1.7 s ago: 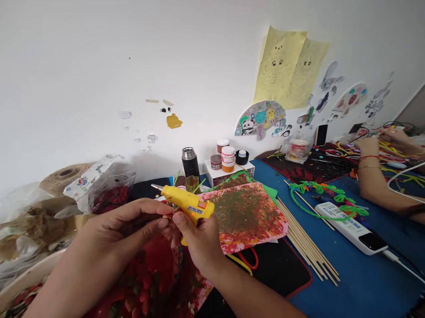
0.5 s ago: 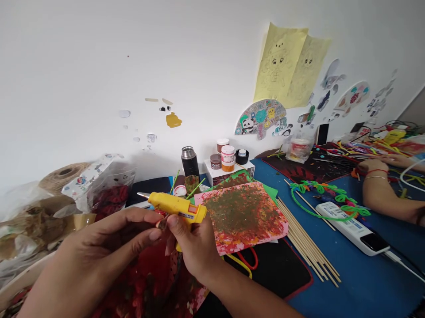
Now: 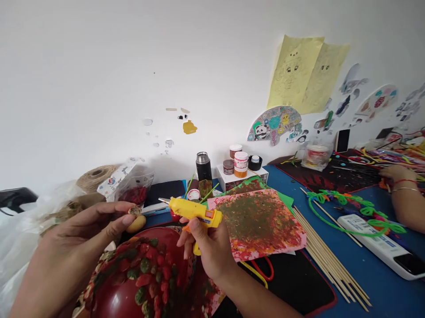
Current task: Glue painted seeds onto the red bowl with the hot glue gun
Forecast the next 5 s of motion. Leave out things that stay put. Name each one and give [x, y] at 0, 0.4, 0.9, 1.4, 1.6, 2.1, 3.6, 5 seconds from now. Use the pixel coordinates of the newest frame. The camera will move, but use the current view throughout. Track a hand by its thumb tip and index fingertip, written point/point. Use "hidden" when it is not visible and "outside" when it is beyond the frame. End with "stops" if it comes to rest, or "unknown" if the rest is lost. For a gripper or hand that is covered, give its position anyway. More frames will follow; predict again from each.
yellow hot glue gun: [193, 211] [187, 216] [181, 223] stops
green painted seed shell: [156, 220] [136, 217] [143, 219] [144, 221] [144, 221] [144, 221] [142, 221] [138, 219]
right hand: [190, 215]/[178, 227] [181, 223]/[176, 239] [173, 232]/[168, 243] [173, 230]/[168, 243] [172, 231]/[171, 248] [173, 232]/[174, 250] [172, 230]/[167, 239] [173, 231]/[167, 237]

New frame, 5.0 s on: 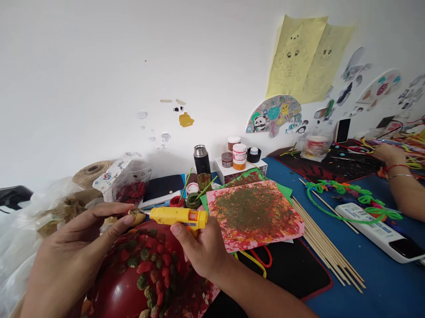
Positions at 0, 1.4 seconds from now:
green painted seed shell: [135, 213] [109, 206]
left hand: [133, 213]/[124, 206] [112, 205]/[100, 200]
right hand: [170, 224]/[166, 230] [169, 229]/[171, 237]

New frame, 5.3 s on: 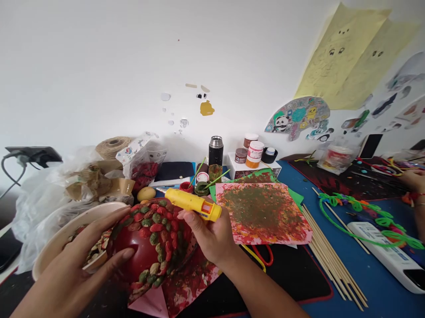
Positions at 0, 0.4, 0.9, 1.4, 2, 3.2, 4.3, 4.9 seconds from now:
yellow hot glue gun: [191, 203] [200, 195] [202, 195] [203, 192] [206, 192] [207, 196] stops
left hand: [124, 247]/[127, 210] [124, 233]/[136, 207] [133, 218]/[140, 200] [141, 209]/[143, 199] [135, 218]/[140, 203] [130, 210]/[144, 198] [90, 215]/[83, 224] [91, 220]/[92, 227]
right hand: [181, 212]/[179, 216] [190, 201]/[184, 209] [191, 201]/[183, 211] [193, 198]/[185, 204] [197, 198]/[189, 207] [197, 202]/[192, 211] [195, 203]/[191, 214] [193, 205]/[189, 214]

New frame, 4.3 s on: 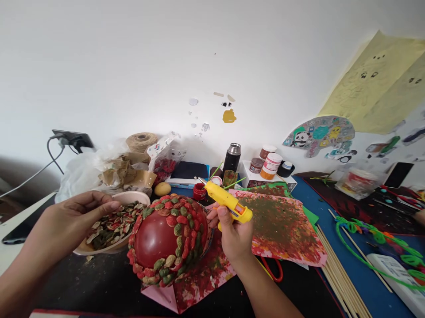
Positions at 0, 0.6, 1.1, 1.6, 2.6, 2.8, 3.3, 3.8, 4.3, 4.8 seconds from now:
yellow hot glue gun: [227, 200] [225, 201] [220, 203] [217, 204] [218, 203] [227, 196] [228, 194] [225, 194] [222, 197] [225, 194]
green painted seed shell: hidden hidden hidden hidden [170, 177] [178, 165] [181, 164] [191, 175] [192, 177] [195, 184]
left hand: [121, 200]/[110, 207] [114, 205]/[113, 211] [121, 216]/[123, 217] [124, 207]/[121, 208] [171, 177]/[164, 172] [180, 164]/[173, 159] [184, 165]/[175, 156] [195, 174]/[186, 169] [197, 177]/[187, 170] [199, 186]/[188, 175]
right hand: [217, 204]/[209, 214] [215, 206]/[207, 214] [210, 206]/[206, 213] [207, 209]/[204, 214] [210, 206]/[207, 218] [221, 197]/[211, 206] [222, 196]/[211, 203] [219, 197]/[210, 209] [217, 200]/[205, 206] [220, 198]/[211, 207]

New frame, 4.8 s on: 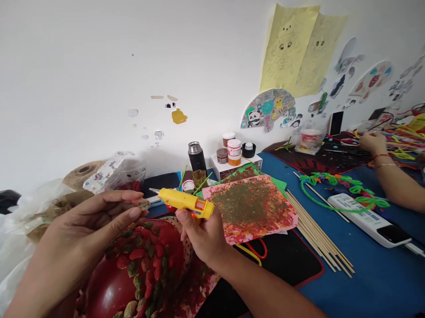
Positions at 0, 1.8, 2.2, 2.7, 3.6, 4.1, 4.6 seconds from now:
green painted seed shell: [143, 206] [143, 220] [130, 201] [134, 207] [137, 197] [143, 200] [143, 200]
left hand: [142, 209]/[136, 197] [143, 236]/[130, 211] [120, 204]/[127, 195] [132, 208]/[126, 198] [139, 197]/[133, 188] [144, 201]/[137, 193] [143, 201]/[137, 193]
right hand: [174, 210]/[175, 220] [168, 214]/[168, 220] [169, 212]/[173, 224] [169, 213]/[176, 227] [169, 216]/[176, 227] [165, 218]/[162, 219] [167, 216]/[165, 223]

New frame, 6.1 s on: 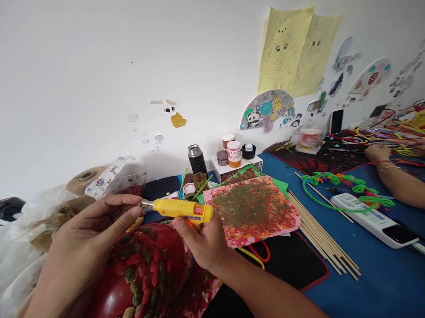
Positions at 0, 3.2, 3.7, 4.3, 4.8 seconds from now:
left hand: [145, 206]/[138, 199] [141, 206]/[134, 198] [141, 206]/[132, 197] stops
right hand: [168, 217]/[164, 218] [168, 217]/[164, 209] stops

